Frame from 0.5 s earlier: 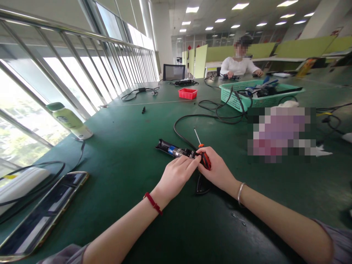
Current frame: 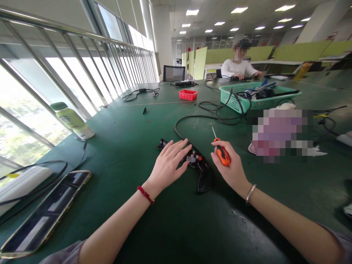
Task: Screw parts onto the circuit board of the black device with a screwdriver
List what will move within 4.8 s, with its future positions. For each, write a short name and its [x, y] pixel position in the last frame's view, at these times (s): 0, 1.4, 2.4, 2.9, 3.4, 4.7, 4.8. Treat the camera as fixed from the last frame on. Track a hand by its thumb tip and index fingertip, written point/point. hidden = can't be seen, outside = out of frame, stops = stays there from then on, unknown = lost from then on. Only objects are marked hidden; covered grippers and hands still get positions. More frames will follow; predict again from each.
black corded device with exposed circuit board: [190, 158] [184, 158] stops
orange and black screwdriver: [219, 149] [229, 159] [211, 140] [217, 149] [218, 148] [215, 148] [216, 152]
left hand: [188, 163]/[193, 149] [189, 165]/[182, 153] [187, 163]/[182, 149] stops
right hand: [213, 155]/[212, 146] [229, 156]/[228, 159] [211, 142]/[211, 137] [209, 142]/[213, 143] [210, 143]/[211, 144] [210, 149]/[213, 140] [208, 150]/[213, 140]

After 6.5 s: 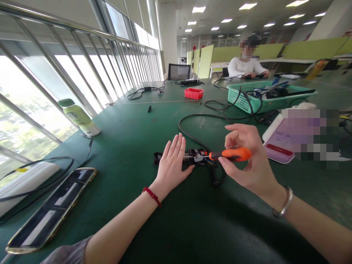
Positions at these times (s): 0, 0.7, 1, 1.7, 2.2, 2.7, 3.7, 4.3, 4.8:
orange and black screwdriver: [225, 155] [230, 159] [230, 156] [227, 154] [237, 167] [236, 167] [238, 171] [237, 175] [236, 177]
left hand: [192, 164]/[186, 138] [192, 165]/[188, 149] [192, 165]/[189, 152] stops
right hand: [219, 159]/[226, 135] [223, 153]/[224, 152] [221, 150]/[225, 139] [221, 155]/[223, 148] [227, 165]/[230, 159] [229, 168]/[233, 158] [231, 173]/[238, 160] [230, 171]/[231, 167] [228, 174]/[229, 166]

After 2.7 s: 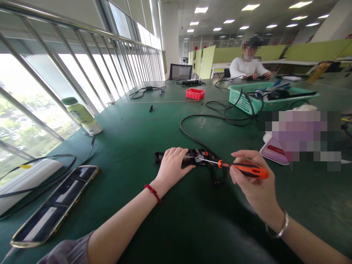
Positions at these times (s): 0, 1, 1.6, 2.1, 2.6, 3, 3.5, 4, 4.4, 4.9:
orange and black screwdriver: [237, 167] [239, 171] [238, 175] [237, 177] [238, 176] [238, 176] [239, 174] [238, 176] [236, 176] [248, 171]
right hand: [230, 168]/[234, 158] [232, 173]/[239, 160] [231, 171]/[232, 167] [229, 174]/[230, 166] [230, 172]/[232, 166] [229, 172]/[236, 158] [230, 169]/[232, 163] [226, 171]/[230, 162] [226, 175]/[235, 157] [242, 163]/[241, 170]

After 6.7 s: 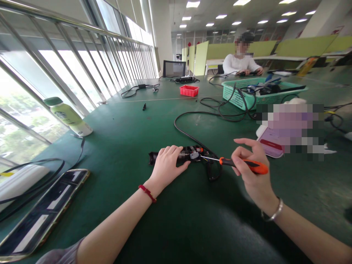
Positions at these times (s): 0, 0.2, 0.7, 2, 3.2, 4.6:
black corded device with exposed circuit board: [184, 155] [184, 154] [184, 154] [184, 155] [184, 154] [122, 138]
orange and black screwdriver: [237, 164] [237, 163] [234, 159] [236, 165] [237, 164] [223, 185]
left hand: [188, 161]/[184, 150] [188, 161]/[183, 150] [188, 161]/[184, 150] [188, 160]/[184, 150] [189, 160]/[184, 149] [128, 146]/[118, 144]
right hand: [230, 158]/[235, 146] [229, 158]/[231, 151] [227, 161]/[232, 150] [230, 159]/[235, 148] [229, 159]/[231, 154] [215, 186]/[210, 185]

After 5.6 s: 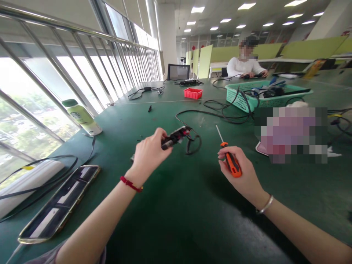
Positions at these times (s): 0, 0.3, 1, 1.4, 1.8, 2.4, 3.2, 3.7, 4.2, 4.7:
black corded device with exposed circuit board: [171, 140] [196, 158] [192, 159] [193, 158] [189, 154] stops
orange and black screwdriver: [229, 156] [223, 151] [214, 153] [216, 152] [210, 147] stops
left hand: [169, 147]/[165, 138] [197, 166]/[196, 156] [140, 143]/[147, 137] [143, 159]/[149, 163] [189, 189]/[197, 189] [197, 151]/[200, 152] [196, 165]/[201, 154] [189, 188]/[199, 184] [194, 166]/[199, 166] [204, 156]/[210, 156]
right hand: [221, 163]/[220, 155] [218, 161]/[217, 149] [210, 167]/[209, 152] [210, 165]/[210, 153] [206, 161]/[206, 149] [206, 160]/[204, 147] [206, 160]/[204, 146] [206, 159]/[204, 147] [210, 160]/[204, 147] [210, 160]/[204, 147]

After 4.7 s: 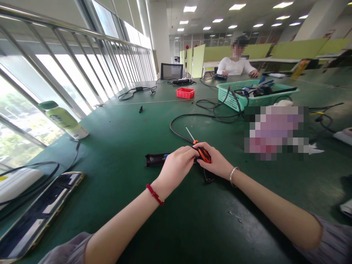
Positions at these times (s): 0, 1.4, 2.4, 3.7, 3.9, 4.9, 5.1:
orange and black screwdriver: [200, 149] [215, 142] [226, 158] [214, 145] [223, 154] [224, 177] [222, 171]
left hand: [192, 159]/[198, 158] [174, 163]/[173, 151] [173, 163]/[174, 153] [173, 163]/[174, 153] [174, 163]/[173, 153] [174, 164]/[174, 156] [174, 164]/[174, 156]
right hand: [200, 161]/[194, 149] [213, 150]/[209, 138] [228, 153]/[226, 158] [216, 144]/[217, 137] [216, 149]/[218, 148] [215, 174]/[217, 166] [217, 174]/[220, 164]

